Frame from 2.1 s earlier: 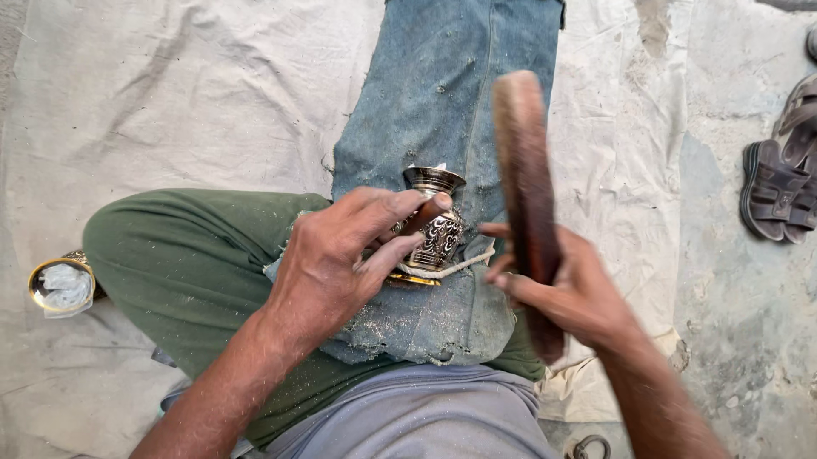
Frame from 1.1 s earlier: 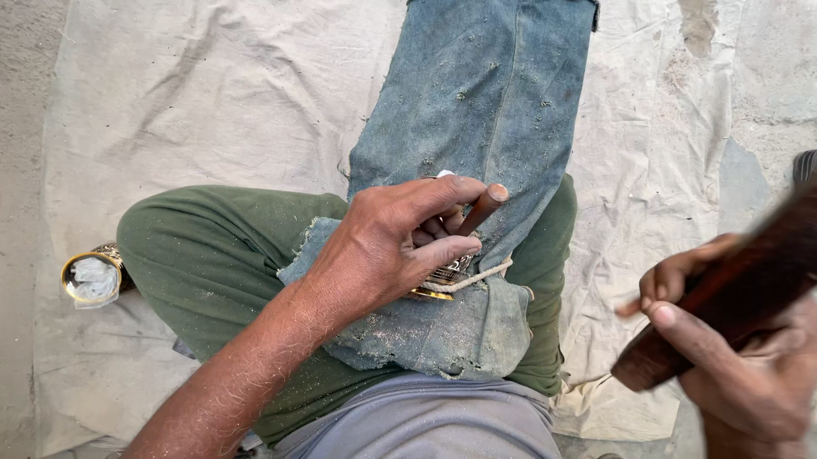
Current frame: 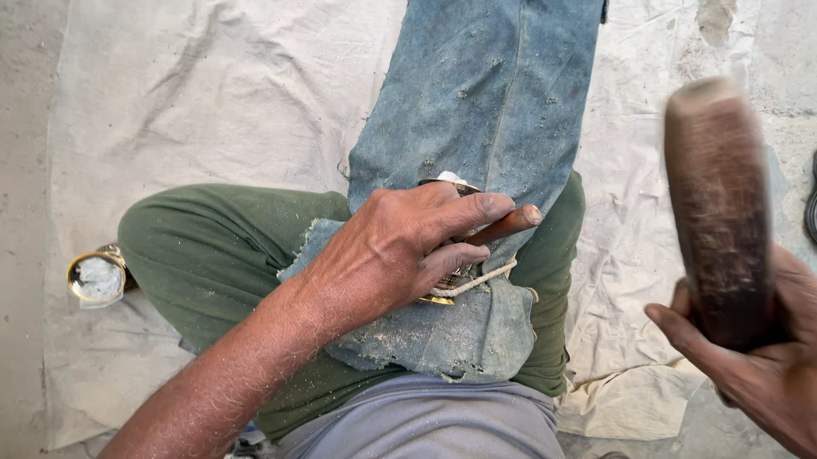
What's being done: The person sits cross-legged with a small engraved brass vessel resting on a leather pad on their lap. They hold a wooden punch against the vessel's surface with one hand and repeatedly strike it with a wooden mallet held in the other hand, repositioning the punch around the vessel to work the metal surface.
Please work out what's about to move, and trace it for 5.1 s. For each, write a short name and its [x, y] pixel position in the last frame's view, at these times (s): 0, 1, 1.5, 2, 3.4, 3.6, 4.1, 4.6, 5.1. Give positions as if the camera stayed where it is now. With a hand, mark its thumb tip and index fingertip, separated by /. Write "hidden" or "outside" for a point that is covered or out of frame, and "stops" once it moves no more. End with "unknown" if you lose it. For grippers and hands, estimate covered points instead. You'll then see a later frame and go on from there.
dark flat wooden mallet: [721, 217] [747, 233] [689, 252] [731, 244] [653, 177] [627, 178] [633, 169] [758, 159] [679, 196]
small wooden-handled punch: [504, 226] [512, 226] [514, 225] [518, 224] [504, 204] [508, 209] [507, 206] stops
left hand: [480, 262]/[511, 199] [485, 262]/[519, 198] [490, 257]/[525, 200] [492, 259]/[527, 200] [484, 244]/[504, 179] [486, 248]/[509, 184] [488, 247]/[510, 181] [487, 243]/[511, 172] [488, 240]/[509, 169]
right hand: [661, 328]/[665, 257] [657, 320]/[678, 272] [660, 324]/[686, 266] [661, 322]/[689, 244] [684, 251]/[690, 217] [673, 251]/[688, 211] [670, 240]/[685, 204] [704, 235]/[721, 187] [720, 254]/[742, 209]

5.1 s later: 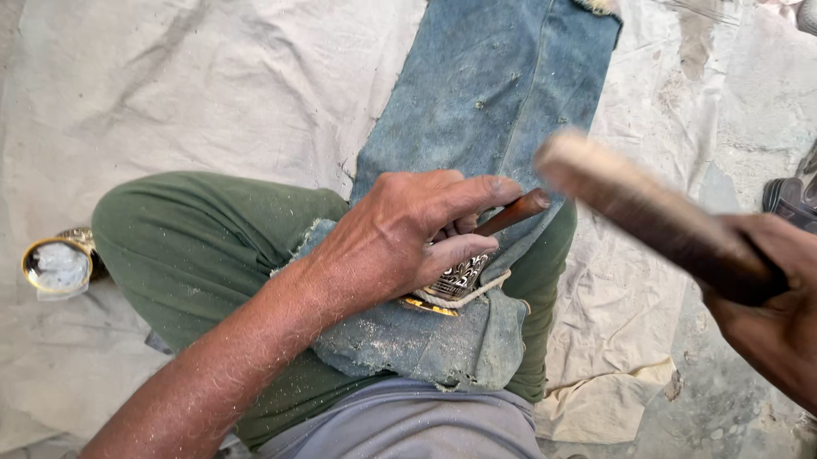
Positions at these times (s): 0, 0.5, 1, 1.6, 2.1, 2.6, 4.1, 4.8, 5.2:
dark flat wooden mallet: [661, 219] [677, 218] [695, 219] [745, 140] [754, 162] [714, 189] [787, 175] [792, 162] [651, 221]
small wooden-handled punch: [513, 214] [516, 216] [507, 220] [506, 189] [515, 192] [518, 196] [512, 207] [518, 204] [512, 207]
right hand: [693, 276]/[717, 236] [707, 280]/[725, 248] [715, 287]/[725, 257] [655, 241]/[670, 199] [664, 264]/[674, 229] [678, 261]/[692, 235] [691, 272]/[713, 258] [689, 277]/[714, 272] [678, 281]/[703, 241]

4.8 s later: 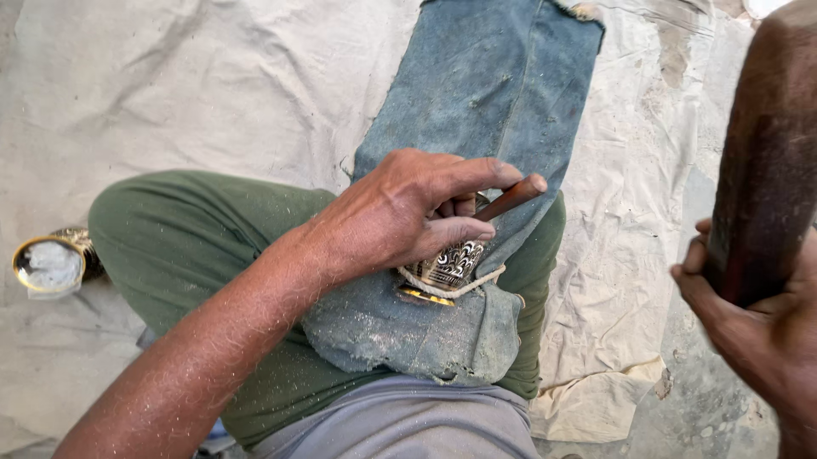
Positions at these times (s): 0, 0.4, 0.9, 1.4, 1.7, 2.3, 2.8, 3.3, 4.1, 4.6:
dark flat wooden mallet: [766, 159] [638, 219] [515, 241] [657, 254] [627, 251] [708, 252] [677, 247] [704, 208] [629, 261] [639, 257]
small wooden-handled punch: [511, 199] [505, 202] [443, 223] [489, 245] [491, 242] [484, 235] [468, 224] [453, 216] [492, 242] [500, 243]
left hand: [487, 239]/[524, 175] [482, 236]/[516, 178] [426, 259]/[440, 204] [481, 273]/[497, 230] [481, 265]/[505, 230] [468, 259]/[496, 219] [468, 253]/[488, 204] [457, 259]/[467, 199] [476, 267]/[494, 213] [479, 273]/[509, 214]
right hand: [675, 271]/[698, 265] [665, 276]/[687, 237] [476, 312]/[482, 274] [529, 317]/[561, 283] [581, 340]/[615, 296] [605, 321]/[621, 256] [591, 298]/[625, 269] [621, 301]/[640, 269] [673, 292]/[690, 262] [672, 307]/[686, 294]

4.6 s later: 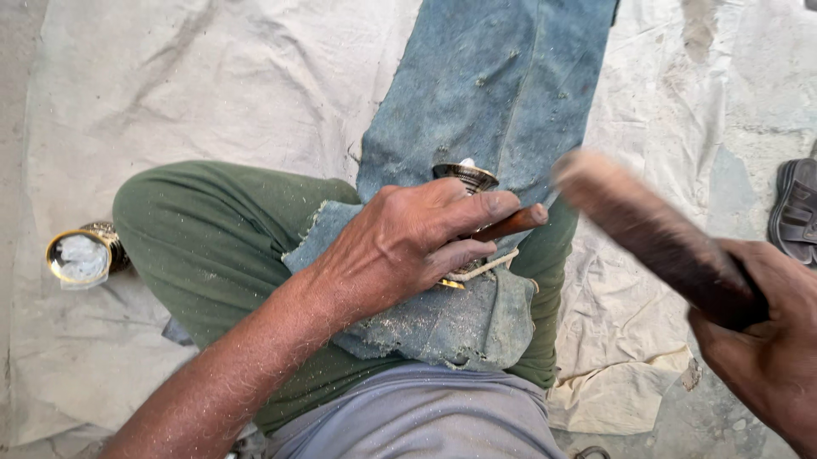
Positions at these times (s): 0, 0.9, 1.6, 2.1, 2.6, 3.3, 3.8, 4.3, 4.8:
dark flat wooden mallet: [661, 240] [789, 245] [780, 285] [660, 255] [774, 280] [769, 183] [671, 228] [778, 184] [798, 200]
small wooden-handled punch: [512, 224] [517, 230] [498, 213] [495, 224] [495, 188] [516, 210] stops
left hand: [491, 256]/[520, 193] [495, 258]/[526, 209] [483, 246]/[502, 189] [484, 249]/[514, 197] [492, 234]/[510, 167] [492, 251]/[524, 186] [498, 248]/[533, 184] [494, 248]/[529, 182] [494, 244]/[528, 179]
right hand: [697, 291]/[712, 277] [716, 316]/[708, 279] [682, 294]/[715, 264] [690, 310]/[722, 310] [716, 281]/[739, 248] [754, 251]/[736, 244] [704, 262]/[710, 220] [695, 257]/[710, 232] [699, 255]/[716, 221]

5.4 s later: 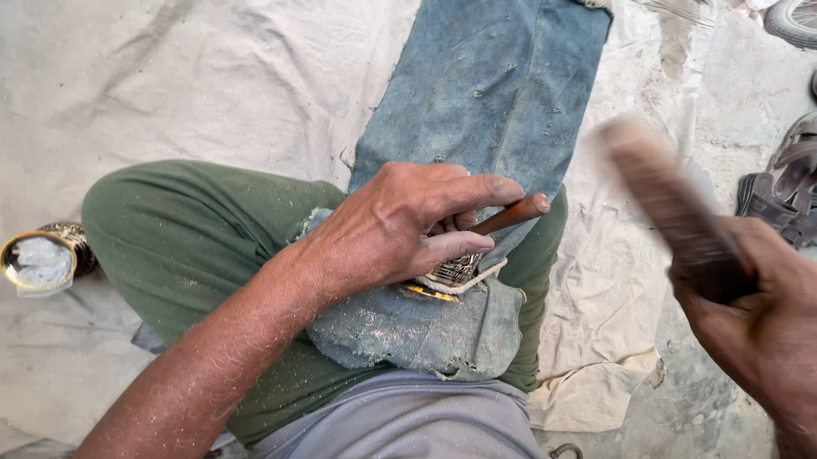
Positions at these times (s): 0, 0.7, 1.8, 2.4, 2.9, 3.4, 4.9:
dark flat wooden mallet: [677, 210] [766, 249] [767, 266] [659, 212] [672, 309] [724, 179] [627, 179]
small wooden-handled punch: [513, 214] [515, 216] [508, 210] [502, 214] [503, 197] [503, 192] [501, 203]
left hand: [489, 255]/[528, 191] [486, 248]/[522, 194] [486, 248]/[521, 183] [482, 248]/[516, 186] [491, 238]/[507, 173] [486, 239]/[519, 174] [476, 241]/[502, 176]
right hand: [681, 275]/[697, 250] [671, 264]/[691, 234] [698, 255]/[725, 222] [695, 260]/[716, 223] [547, 302]/[605, 274] [635, 260]/[655, 231] [624, 266]/[631, 243]

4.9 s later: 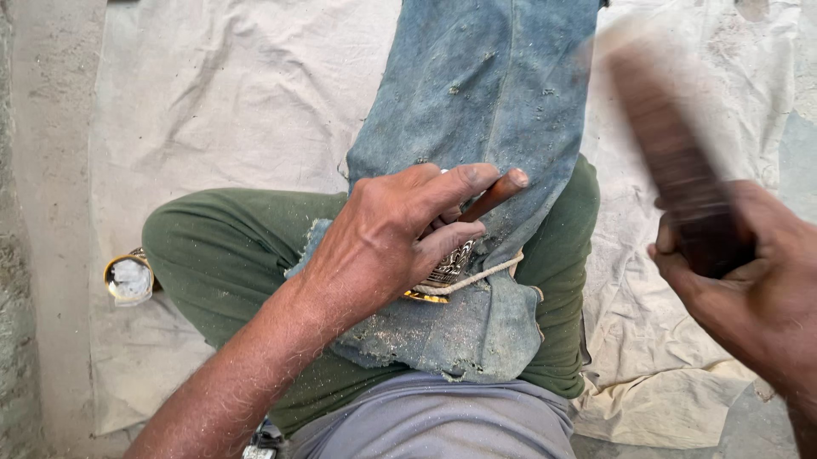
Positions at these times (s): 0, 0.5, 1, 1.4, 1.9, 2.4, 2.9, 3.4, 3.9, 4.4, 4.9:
dark flat wooden mallet: [670, 153] [676, 162] [709, 138] [685, 141] [671, 149] [759, 163] [788, 169] [736, 179] outside [728, 184] [718, 166]
left hand: [475, 237]/[491, 169] [476, 237]/[495, 171] [479, 240]/[497, 176] [484, 240]/[500, 176] [485, 242]/[502, 174] [489, 240]/[512, 170] [488, 238]/[512, 166] [490, 242]/[515, 169] [486, 237]/[509, 170] stops
right hand: [675, 254]/[682, 227] [668, 243]/[681, 207] [651, 244]/[667, 209] [649, 239]/[662, 203] [650, 232]/[667, 197] [706, 263]/[725, 228] [712, 262]/[736, 228] [724, 257]/[736, 232] [714, 264]/[735, 225] [777, 223]/[776, 212] [737, 244]/[747, 209]

